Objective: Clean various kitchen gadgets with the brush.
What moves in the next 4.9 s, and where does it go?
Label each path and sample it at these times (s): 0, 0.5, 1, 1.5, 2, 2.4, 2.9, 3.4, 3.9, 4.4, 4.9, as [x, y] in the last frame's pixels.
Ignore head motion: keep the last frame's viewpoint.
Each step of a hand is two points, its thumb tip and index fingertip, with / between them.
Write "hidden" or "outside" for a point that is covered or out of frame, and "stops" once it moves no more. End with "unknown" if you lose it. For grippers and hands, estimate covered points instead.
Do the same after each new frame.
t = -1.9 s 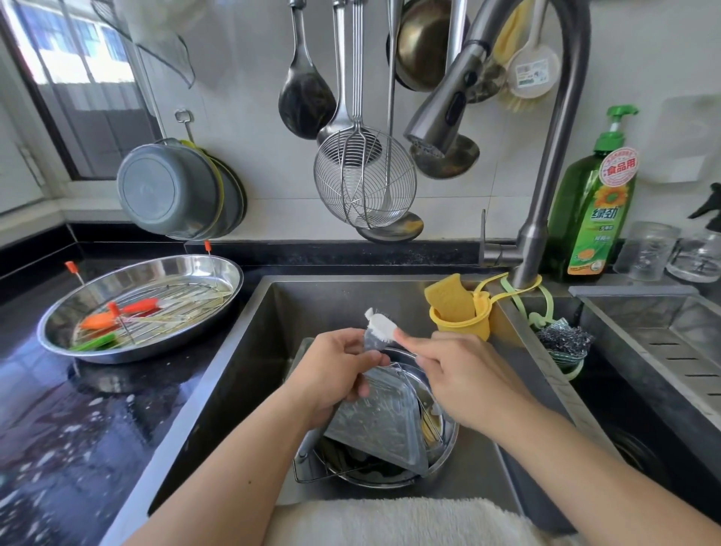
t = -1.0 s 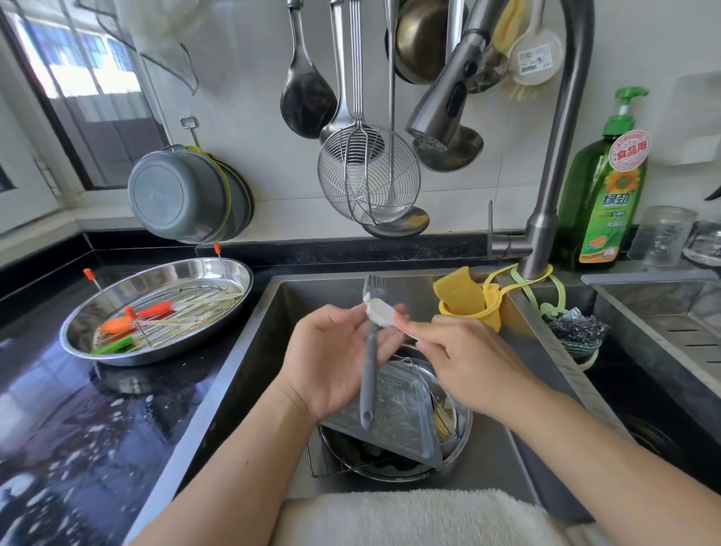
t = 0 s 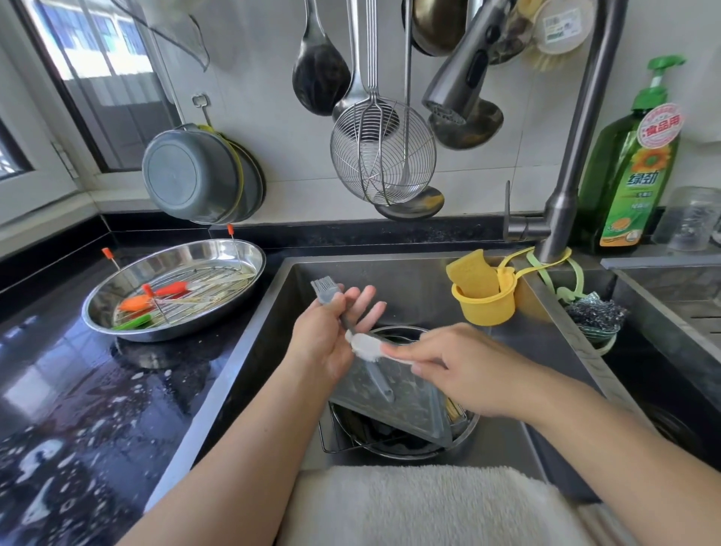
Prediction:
white cleaning brush: [377, 351] [376, 355] [386, 347] [374, 368] [378, 338] [427, 299] [431, 333] [313, 295] [283, 281] [350, 281] [419, 303]
gray plastic fork: [354, 339] [324, 325] [317, 332] [337, 332] [367, 343] [402, 341] [416, 387] hidden hidden hidden [440, 406]
orange silicone basting brush: [146, 301] [146, 301] [146, 301] [146, 301] [146, 301] [146, 301] [146, 301] [146, 301] [147, 244] [147, 164] [371, 350]
left hand: [344, 296]/[350, 287] [296, 278]/[301, 299] [308, 269]/[321, 290] [325, 291]/[323, 297] [351, 288]/[374, 294] [414, 361]/[430, 330] [389, 373]/[394, 374] [177, 312]/[180, 328] [161, 296]/[193, 293] [126, 164]/[136, 181] [379, 347]/[389, 334]
right hand: [407, 360]/[370, 337] [413, 372]/[376, 348] [423, 363]/[389, 339] [408, 376]/[368, 360] [410, 354]/[374, 334] [450, 317]/[425, 289] [452, 342]/[429, 319] [341, 307]/[308, 279] [306, 293]/[277, 267] [375, 296]/[342, 269] [447, 320]/[416, 288]

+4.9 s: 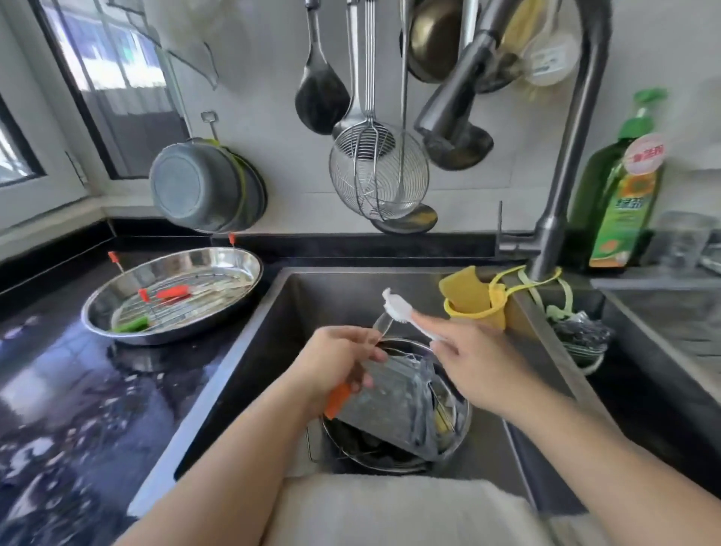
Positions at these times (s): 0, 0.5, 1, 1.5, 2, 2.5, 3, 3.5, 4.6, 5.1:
white cleaning brush: [408, 315] [382, 337] [380, 338] [365, 362] [359, 363] [377, 371] [377, 376] [410, 310] [394, 313] [368, 356]
orange silicone basting brush: [360, 360] [361, 358] [368, 356] [355, 345] [336, 334] [320, 331] [325, 329] [360, 351] [361, 344] [359, 339]
left hand: [368, 358]/[378, 345] [367, 348]/[379, 346] [376, 371]/[400, 336] [339, 309]/[376, 315] [340, 319]/[348, 304] [322, 312]/[334, 305] [321, 309]/[339, 304] [378, 354]/[390, 326] [375, 358]/[409, 309] [347, 304]/[382, 306]
right hand: [434, 333]/[405, 301] [417, 348]/[382, 319] [415, 354]/[380, 326] [401, 380]/[359, 355] [395, 381]/[354, 356] [410, 383]/[372, 362] [407, 385]/[370, 362] [430, 336]/[406, 296] [425, 334]/[394, 301] [407, 375]/[367, 354]

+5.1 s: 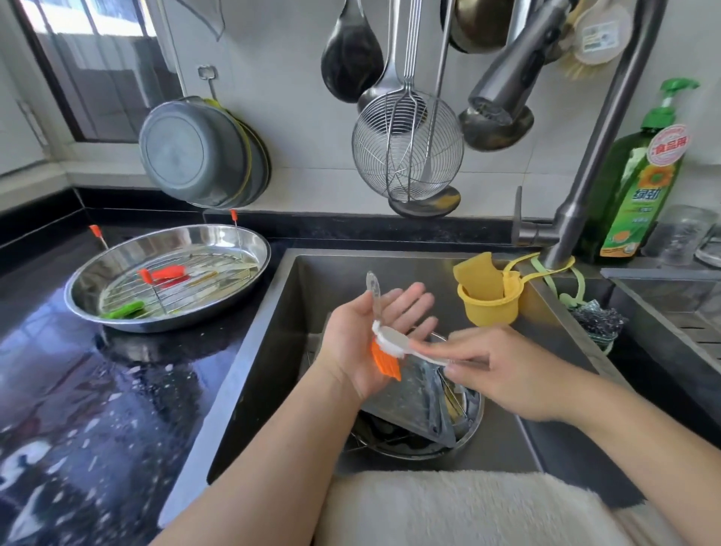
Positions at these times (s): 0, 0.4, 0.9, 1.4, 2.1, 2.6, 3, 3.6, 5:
white cleaning brush: [404, 346] [396, 356] [433, 373] [430, 351] [322, 290] [355, 288] [371, 302] [452, 295] [425, 328]
orange silicone basting brush: [380, 326] [379, 312] [368, 348] [406, 386] stops
green silicone basting brush: [140, 306] [140, 306] [140, 306] [140, 306] hidden hidden [97, 212] [410, 325] [429, 313]
left hand: [377, 291]/[411, 293] [380, 311]/[377, 283] [388, 353]/[394, 339] [386, 376]/[397, 364] [146, 291]/[135, 302] [107, 303]/[126, 309] [74, 232]/[81, 251] [400, 336]/[409, 342] [402, 334]/[419, 338]
right hand: [445, 366]/[405, 344] [436, 372]/[394, 347] [465, 383]/[430, 362] [455, 365]/[424, 340] [351, 301]/[318, 278] [382, 303]/[354, 276] [401, 316]/[371, 289] [476, 317]/[454, 283] [454, 352]/[423, 312]

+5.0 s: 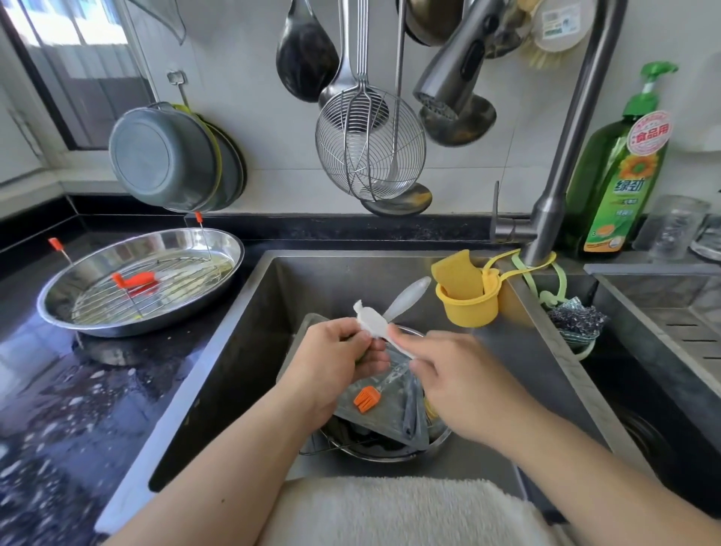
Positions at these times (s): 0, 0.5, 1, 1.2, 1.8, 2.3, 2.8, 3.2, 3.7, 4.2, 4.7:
white cleaning brush: [382, 330] [377, 332] [371, 337] [378, 330] [389, 338] [386, 327] [375, 327] [378, 317] [398, 312] [388, 337] [417, 338]
green silicone basting brush: [391, 314] [380, 310] [378, 302] [375, 305] [374, 313] [401, 332] [387, 305] [384, 296] [382, 312] [388, 330] [402, 390]
left hand: [364, 336]/[381, 340] [374, 347]/[393, 318] [363, 359]/[372, 296] [361, 361]/[382, 303] [360, 325]/[376, 315] [383, 354]/[407, 337] [372, 341]/[386, 307] [366, 335]/[386, 302] [361, 331]/[373, 317] [363, 346]/[374, 334] [329, 373]/[343, 360]
right hand: [411, 355]/[380, 314] [416, 350]/[379, 319] [411, 357]/[373, 327] [415, 349]/[380, 318] [426, 358]/[390, 332] [412, 350]/[382, 316] [412, 349]/[377, 313] [414, 341]/[381, 307] [431, 334]/[402, 295] [425, 354]/[392, 323] [441, 354]/[417, 327]

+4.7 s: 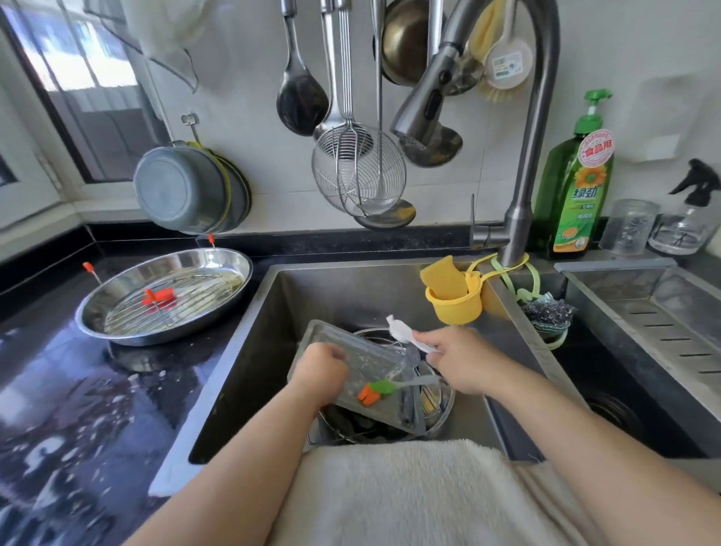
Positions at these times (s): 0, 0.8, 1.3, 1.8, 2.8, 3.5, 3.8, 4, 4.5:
white cleaning brush: [409, 334] [275, 293] [285, 295] [291, 279] [397, 252] [2, 381] outside outside [13, 389]
round wire rack with orange feet: [172, 299] [173, 300] [142, 286] [109, 258] [299, 313] [1, 485] [9, 479] [22, 474] [26, 451]
left hand: [334, 370]/[345, 359] [161, 313]/[166, 324] [74, 194]/[87, 210] [17, 161]/[33, 189] [227, 284]/[244, 289] outside outside outside outside
right hand: [430, 347]/[409, 325] [300, 303]/[274, 283] [312, 306]/[285, 281] [318, 295]/[290, 267] [424, 282]/[402, 240] [47, 380]/outside outside outside [38, 385]/[17, 384]

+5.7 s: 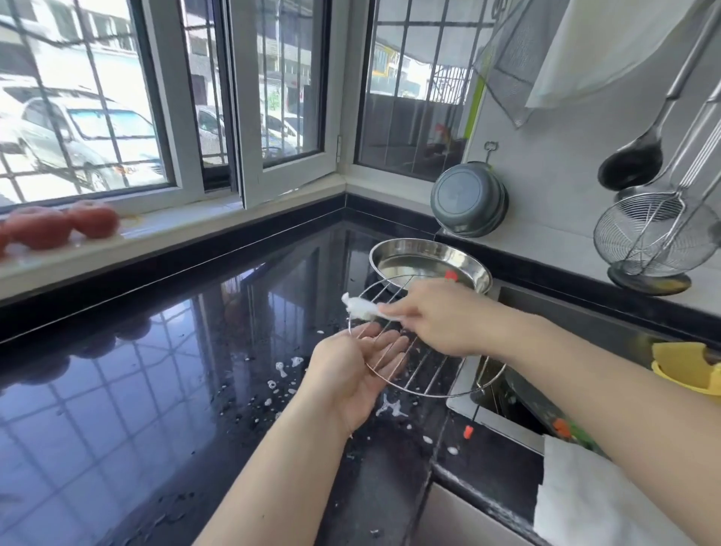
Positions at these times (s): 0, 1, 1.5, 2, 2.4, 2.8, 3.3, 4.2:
white cleaning brush: [371, 310] [442, 292] [408, 290] [441, 297] [442, 297] [439, 311] [431, 303] [399, 361]
round wire rack with orange feet: [422, 338] [421, 349] [417, 347] [408, 346] [412, 344] [407, 342] [409, 343] [398, 308]
left hand: [378, 349]/[386, 327] [368, 353]/[367, 322] [364, 357]/[357, 323] [354, 352]/[353, 322] [365, 356]/[360, 321] [364, 351]/[358, 319] [365, 354]/[359, 324] [361, 354]/[364, 327]
right hand: [399, 310]/[373, 305] [469, 306]/[439, 291] [444, 304]/[419, 293] [469, 306]/[442, 297] [470, 305]/[442, 293] [467, 319]/[437, 310] [455, 309]/[427, 299] [425, 365]/[397, 354]

